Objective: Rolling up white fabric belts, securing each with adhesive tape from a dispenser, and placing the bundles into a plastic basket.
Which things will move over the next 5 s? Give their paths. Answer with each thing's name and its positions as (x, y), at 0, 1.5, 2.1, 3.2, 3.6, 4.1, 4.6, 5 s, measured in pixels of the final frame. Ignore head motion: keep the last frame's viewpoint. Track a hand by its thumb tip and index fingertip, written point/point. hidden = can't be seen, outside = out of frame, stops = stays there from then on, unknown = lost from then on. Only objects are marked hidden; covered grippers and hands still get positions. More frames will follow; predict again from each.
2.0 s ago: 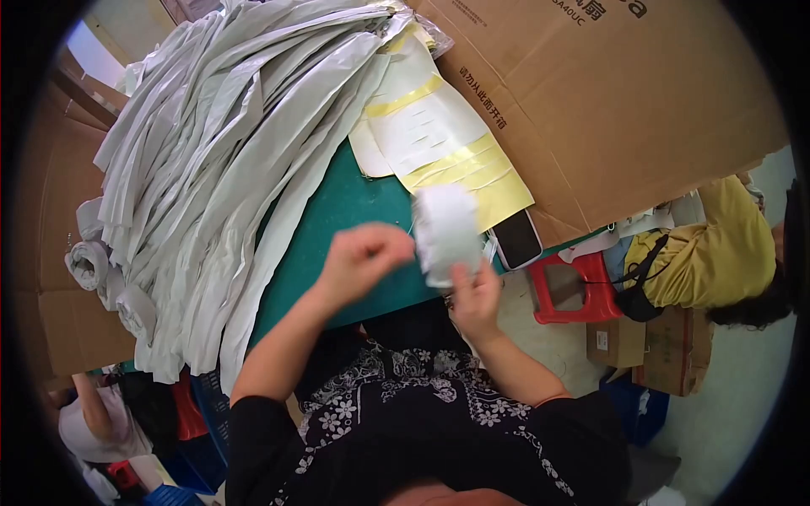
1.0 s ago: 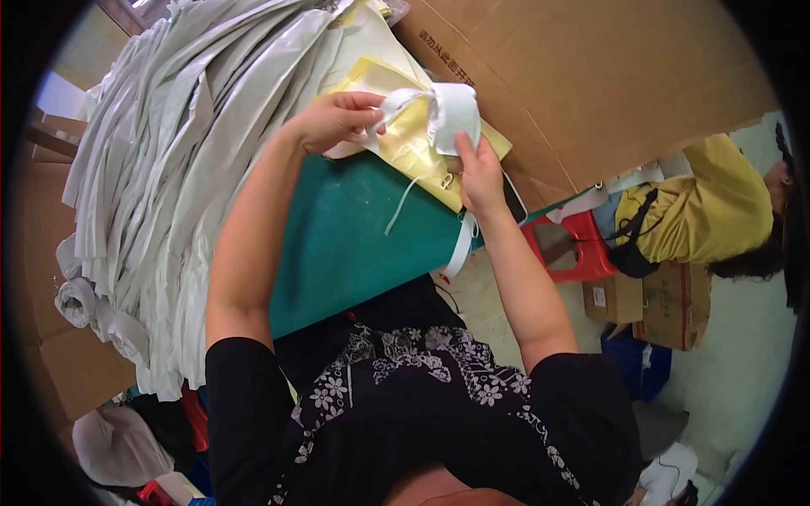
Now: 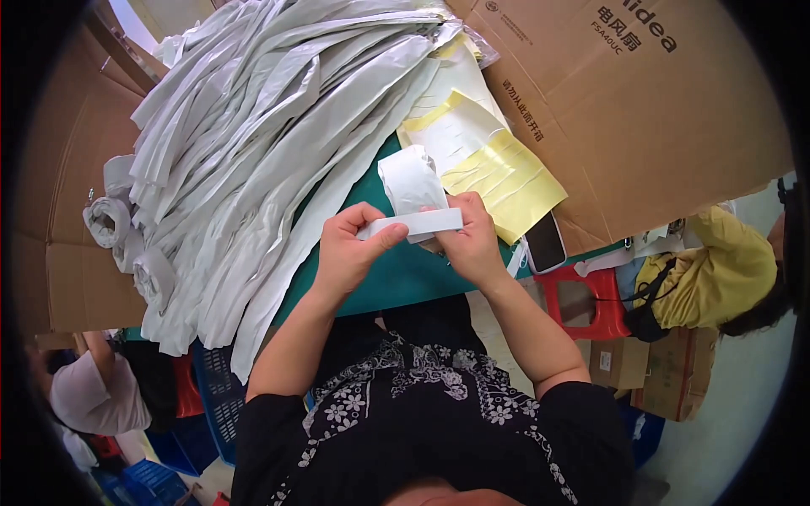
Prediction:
white fabric belt: (411, 185) (347, 224) (357, 212) (359, 255) (381, 272) (371, 259) (144, 196) (93, 187)
white adhesive tape strip: (415, 225) (358, 244) (356, 219) (379, 289) (369, 286) (374, 267) hidden hidden
left hand: (405, 228)/(387, 234) (360, 268)/(359, 236) (337, 253)/(329, 223) (357, 296)/(365, 294) (353, 297)/(356, 290) (353, 293)/(354, 280) (145, 207)/(137, 185) (75, 177)/(69, 181)
right hand: (426, 219)/(429, 204) (380, 268)/(360, 233) (377, 257)/(382, 178) (382, 286)/(367, 263) (374, 258)/(366, 253) (375, 245)/(365, 252) (391, 219)/(380, 202) (408, 231)/(401, 226)

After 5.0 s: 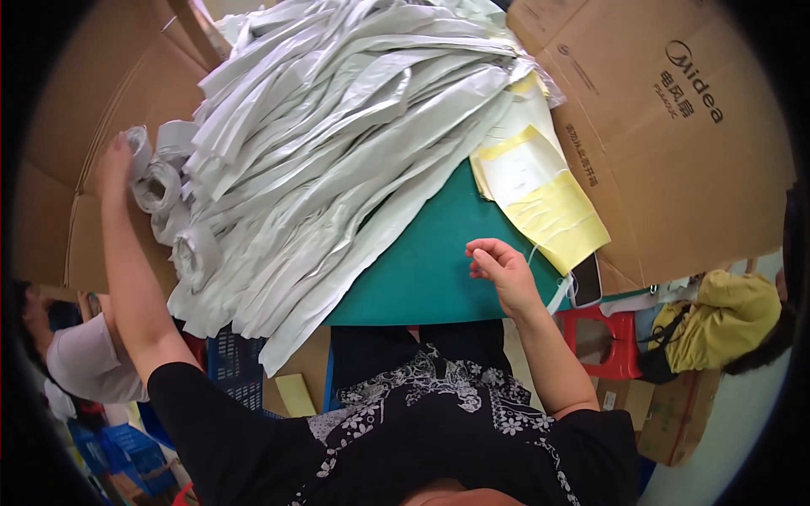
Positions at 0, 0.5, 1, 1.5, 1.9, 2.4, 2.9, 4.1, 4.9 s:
white fabric belt: (390, 220) (393, 218) (443, 226) (427, 235) (447, 217) (452, 291) (464, 326) (457, 261) (403, 116)
left hand: (118, 135)/(109, 138) (328, 299)/(316, 285) (384, 331)/(382, 316) (404, 310)/(404, 299) (371, 315)/(370, 291) (401, 407)/(405, 395) (429, 397)/(432, 404) (418, 359)/(404, 353) (333, 245)/(353, 236)
right hand: (475, 252)/(467, 246) (464, 268)/(465, 265) (400, 273)/(395, 272) (403, 291)/(400, 285) (426, 253)/(419, 249) (464, 285)/(441, 274) (466, 325)/(445, 307) (532, 204)/(503, 183) outside

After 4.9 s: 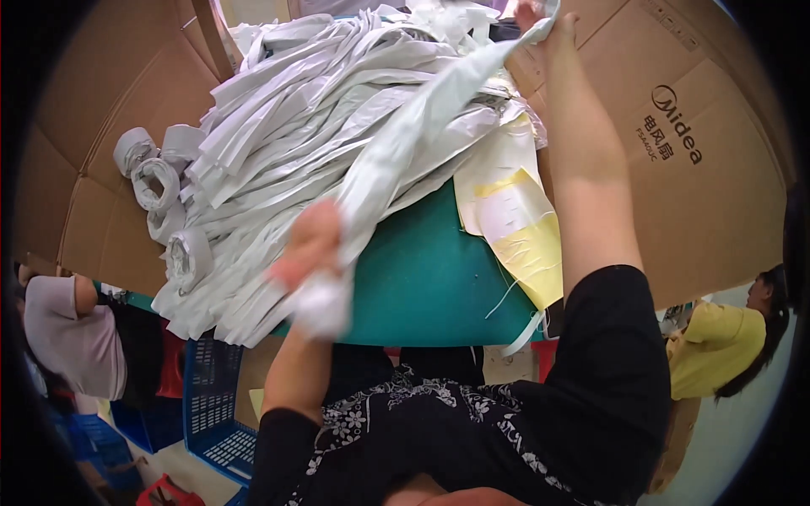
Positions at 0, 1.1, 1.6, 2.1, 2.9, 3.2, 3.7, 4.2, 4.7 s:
white fabric belt: (392, 152) (433, 181) (440, 174) (435, 170) (447, 166) (437, 179) (433, 191) (440, 179) (427, 170)
left hand: (322, 264)/(339, 258) (390, 261)/(385, 260) (380, 271)/(375, 269) (386, 263)/(388, 258) (397, 271)/(400, 264) (399, 287)/(403, 286) (408, 317)/(410, 320) (413, 278)/(438, 274) (368, 351)/(381, 347)
right hand: (560, 17)/(522, 11) (422, 211)/(403, 209) (421, 214)/(398, 210) (417, 212)/(397, 208) (434, 183)/(414, 186) (455, 158)/(428, 161) (454, 158)/(428, 162) (452, 154)/(432, 157) (465, 62)/(455, 63)

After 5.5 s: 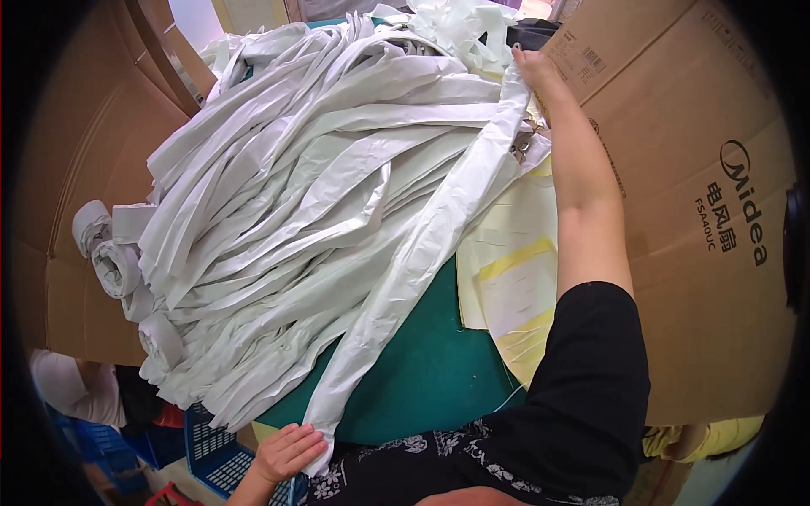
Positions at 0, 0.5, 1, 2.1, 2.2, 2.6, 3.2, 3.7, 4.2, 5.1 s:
white fabric belt: (424, 247) (418, 251) (443, 248) (457, 337) (452, 339) (448, 339) (457, 360) (449, 371) (453, 384) (426, 418)
left hand: (312, 449)/(321, 447) (308, 446)/(317, 442) (353, 426)/(364, 420) (443, 402)/(449, 397) (444, 395)/(452, 392) (441, 363)/(442, 380) (437, 421)/(446, 416) (447, 372)/(444, 376) (437, 428)/(439, 418) (418, 434)/(423, 412)
right hand: (512, 51)/(521, 59) (510, 84)/(509, 88) (539, 43)/(541, 45) (454, 380)/(442, 367) (453, 392)/(439, 377) (444, 396)/(438, 383) (460, 379)/(442, 362) (448, 383)/(432, 368) (461, 380)/(449, 351) (436, 410)/(435, 381)

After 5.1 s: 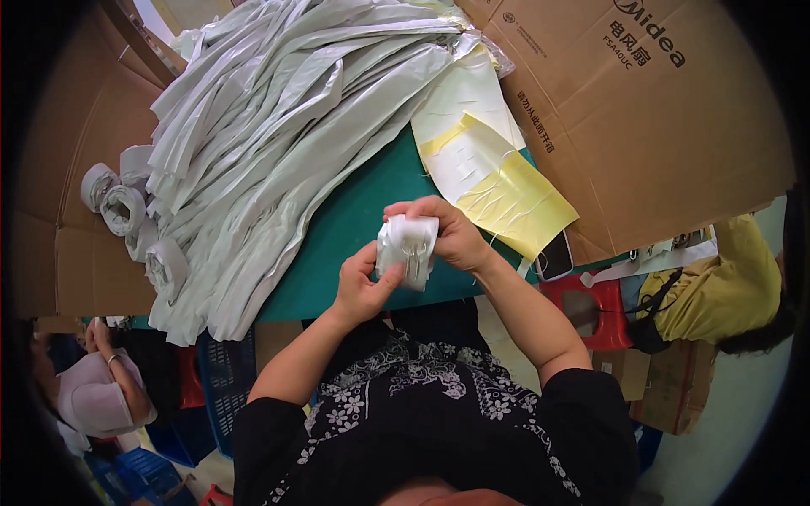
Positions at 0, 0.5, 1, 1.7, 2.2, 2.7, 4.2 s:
white fabric belt: (408, 250) (411, 259) (566, 246) (511, 205) (499, 215) (409, 256) (380, 256)
white adhesive tape strip: (524, 267) (524, 267) (524, 267) (479, 285) (338, 267) (149, 272) (380, 271)
left hand: (405, 272)/(406, 251) (417, 286)/(420, 273) (476, 293)/(468, 277) (460, 279)/(471, 280) (325, 247)/(341, 239) (162, 247)/(163, 230) (388, 277)/(377, 260)
right hand: (414, 239)/(404, 202) (444, 266)/(442, 240) (585, 269)/(569, 252) (538, 208)/(518, 202) (495, 241)/(491, 230) (410, 292)/(409, 275) (399, 315)/(401, 293)

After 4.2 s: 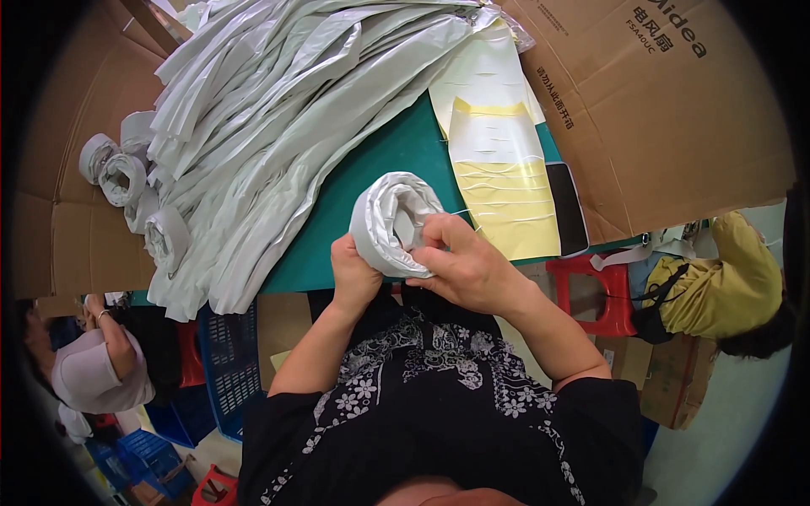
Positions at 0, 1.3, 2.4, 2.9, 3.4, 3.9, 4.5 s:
white fabric belt: (396, 224) (409, 199) (424, 183) (429, 183) (467, 147) (466, 150) (426, 187)
white adhesive tape strip: (404, 234) (421, 239) (417, 235) (414, 232) (455, 178) (440, 198) (426, 211)
left hand: (403, 247)/(392, 228) (415, 254)/(416, 249) (414, 242)/(411, 248) (412, 250)/(411, 257) (398, 316)/(390, 298) (417, 216)/(409, 222) (415, 216)/(408, 221)
right hand: (415, 286)/(419, 263) (439, 248)/(431, 234) (436, 230)/(433, 219) (434, 231)/(431, 215) (457, 183)/(471, 177) (452, 196)/(459, 182) (434, 223)/(434, 214)

